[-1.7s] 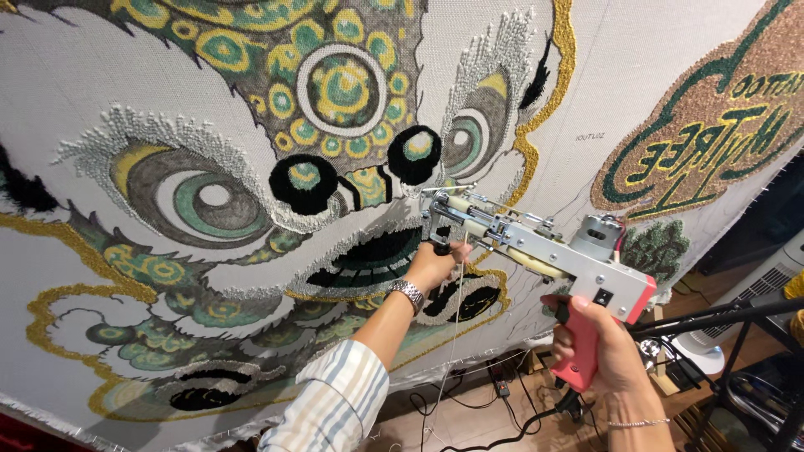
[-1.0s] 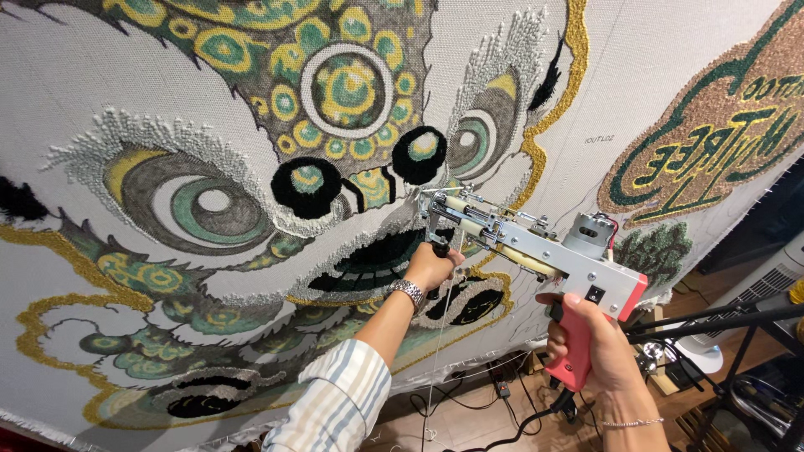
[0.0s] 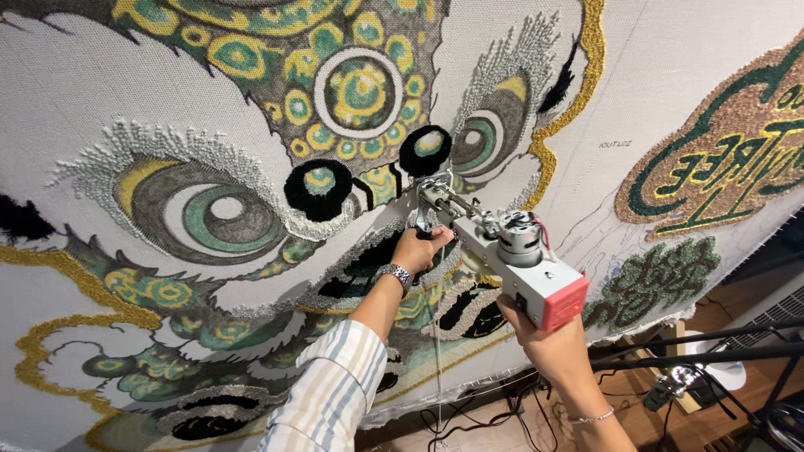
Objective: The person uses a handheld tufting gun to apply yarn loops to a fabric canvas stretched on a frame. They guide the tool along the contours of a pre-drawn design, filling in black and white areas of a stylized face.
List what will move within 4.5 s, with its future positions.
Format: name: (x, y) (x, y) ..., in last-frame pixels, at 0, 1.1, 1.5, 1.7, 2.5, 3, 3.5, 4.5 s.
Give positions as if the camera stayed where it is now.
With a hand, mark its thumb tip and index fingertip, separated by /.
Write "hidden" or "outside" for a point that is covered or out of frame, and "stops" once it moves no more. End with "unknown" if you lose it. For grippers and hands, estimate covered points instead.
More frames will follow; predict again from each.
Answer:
silver and pink tufting gun: (509, 261) (556, 267) (590, 284) (592, 283) (574, 280) (541, 264) (508, 263) (560, 274)
left hand: (452, 235)/(445, 242) (478, 252)/(474, 242) (489, 266)/(486, 270) (493, 266)/(489, 267) (483, 270)/(478, 271) (476, 250)/(471, 255) (452, 233)/(449, 236) (478, 249)/(475, 244)
right hand: (499, 303)/(510, 291) (574, 317)/(552, 314) (612, 336)/(573, 329) (616, 335)/(576, 329) (594, 328)/(561, 328) (545, 307)/(549, 308) (502, 305)/(508, 308) (570, 321)/(556, 321)

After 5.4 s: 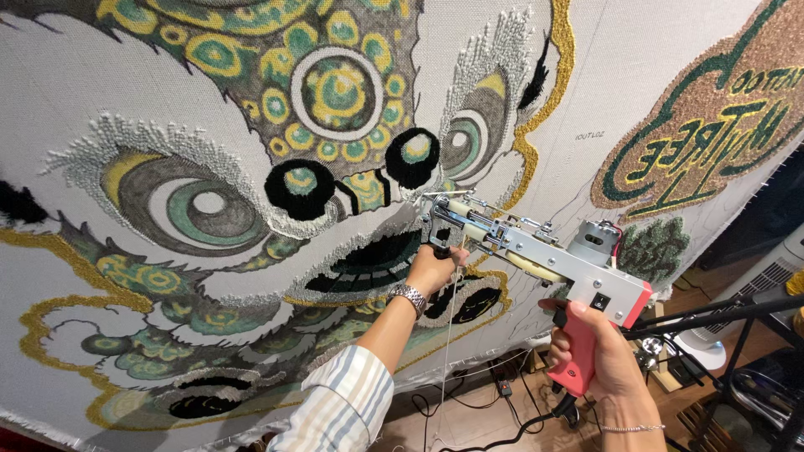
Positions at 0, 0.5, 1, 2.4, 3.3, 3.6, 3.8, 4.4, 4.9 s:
silver and pink tufting gun: (557, 261) (555, 259) (537, 251) (498, 237) (554, 254) (583, 263) (581, 261) (557, 259) (533, 249)
left hand: (466, 252)/(462, 259) (464, 257)/(460, 260) (458, 243)/(457, 249) (426, 219)/(414, 236) (473, 243)/(469, 234) (484, 244)/(482, 251) (482, 243)/(482, 249) (470, 252)/(466, 256) (464, 240)/(459, 247)
right hand: (577, 307)/(544, 306) (574, 303)/(543, 304) (552, 294)/(532, 295) (495, 275)/(481, 288) (565, 298)/(535, 302) (598, 308)/(563, 311) (597, 308)/(565, 311) (573, 301)/(541, 306) (538, 292)/(531, 296)

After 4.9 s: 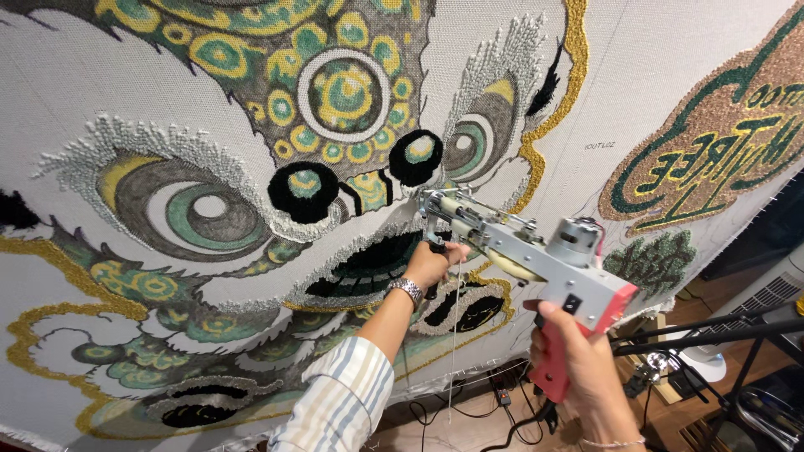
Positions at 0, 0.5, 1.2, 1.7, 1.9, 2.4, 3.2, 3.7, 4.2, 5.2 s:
silver and pink tufting gun: (538, 261) (507, 255) (508, 254) (515, 258) (533, 261) (581, 272) (567, 268) (559, 261) (566, 272) (582, 286)
left hand: (467, 249)/(461, 256) (450, 231)/(448, 236) (450, 228)/(440, 238) (453, 234)/(447, 235) (463, 243)/(455, 235) (488, 256)/(482, 258) (481, 262)/(473, 267) (480, 257)/(471, 261) (481, 263)/(470, 271) (417, 198)/(405, 198)
right hand: (546, 308)/(537, 310) (501, 295)/(506, 294) (508, 293)/(513, 303) (516, 299)/(520, 303) (542, 304)/(534, 302) (604, 323)/(577, 322) (590, 315)/(561, 318) (579, 308)/(548, 309) (586, 317)/(567, 315) (604, 339)/(568, 329)

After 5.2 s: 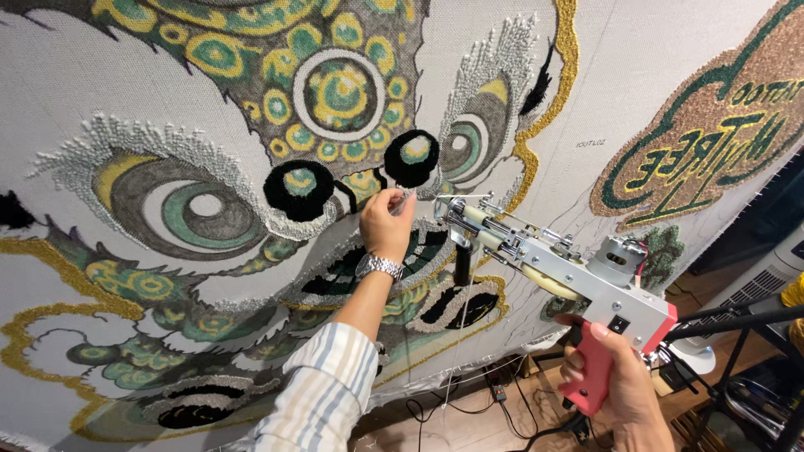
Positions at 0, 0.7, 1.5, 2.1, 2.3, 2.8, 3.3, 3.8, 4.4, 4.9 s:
silver and pink tufting gun: (575, 279) (574, 279) (572, 281) (570, 277) (568, 277) (564, 269) (559, 264) (558, 264) (554, 258) (527, 253)
left hand: (413, 195)/(401, 196) (409, 206)/(404, 208) (408, 198)/(404, 203) (447, 244)/(431, 233) (480, 267)/(472, 250) (475, 260)/(471, 261) (474, 256)/(469, 260) (474, 256)/(469, 260) (472, 255)/(468, 258) (460, 245)/(456, 248)
right hand: (598, 330)/(563, 321) (593, 326)/(563, 317) (593, 331)/(564, 321) (593, 325)/(562, 326) (592, 324)/(558, 325) (590, 316)/(553, 320) (585, 309)/(545, 313) (585, 308)/(544, 312) (578, 302)/(539, 307) (536, 300)/(527, 297)

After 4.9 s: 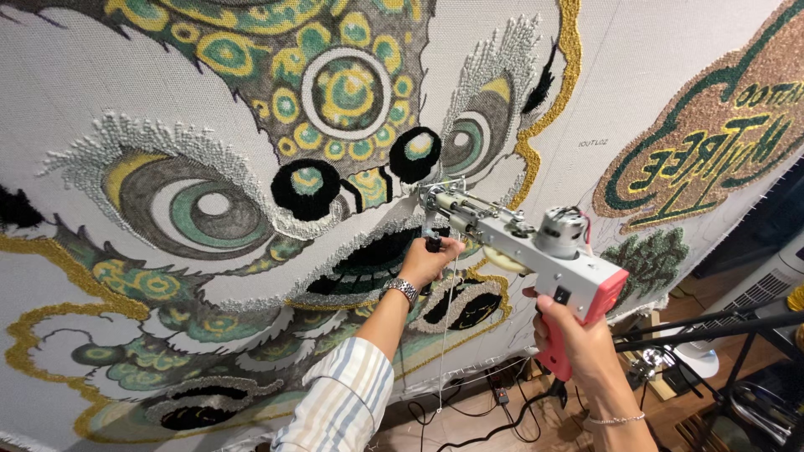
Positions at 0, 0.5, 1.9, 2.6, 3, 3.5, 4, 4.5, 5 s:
silver and pink tufting gun: (529, 254) (503, 251) (496, 253) (510, 260) (565, 265) (573, 267) (558, 267) (554, 265) (521, 249)
left hand: (462, 246)/(458, 249) (445, 235)/(439, 239) (445, 227)/(425, 237) (454, 237)/(448, 238) (475, 252)/(476, 252) (481, 253)/(481, 257) (476, 259)/(475, 264) (472, 258)/(470, 263) (461, 238)/(456, 245)
right hand: (539, 300)/(529, 296) (508, 296)/(518, 284) (501, 298)/(506, 295) (517, 303)/(521, 308) (585, 310)/(569, 309) (600, 318)/(579, 319) (584, 316)/(554, 316) (576, 311)/(546, 312) (520, 294)/(523, 295)

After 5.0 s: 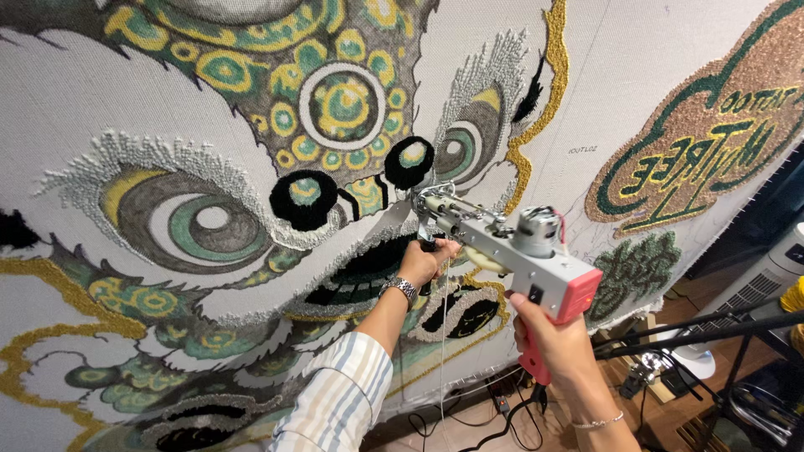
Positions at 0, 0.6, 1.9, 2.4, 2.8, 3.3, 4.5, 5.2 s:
silver and pink tufting gun: (515, 256) (495, 260) (576, 281) (560, 275) (556, 273) (519, 260) (507, 266) (589, 279)
left hand: (456, 247)/(452, 254) (441, 240)/(439, 241) (483, 262)/(481, 268) (478, 266)/(476, 274) (479, 264)/(473, 271) (459, 246)/(456, 250) (449, 237)/(443, 244) (490, 263)/(490, 269)
right hand: (516, 301)/(518, 302) (495, 299)/(500, 308) (600, 330)/(577, 322) (583, 321)/(565, 322) (579, 318)/(564, 323) (525, 300)/(526, 294) (515, 305)/(521, 319) (613, 326)/(592, 327)

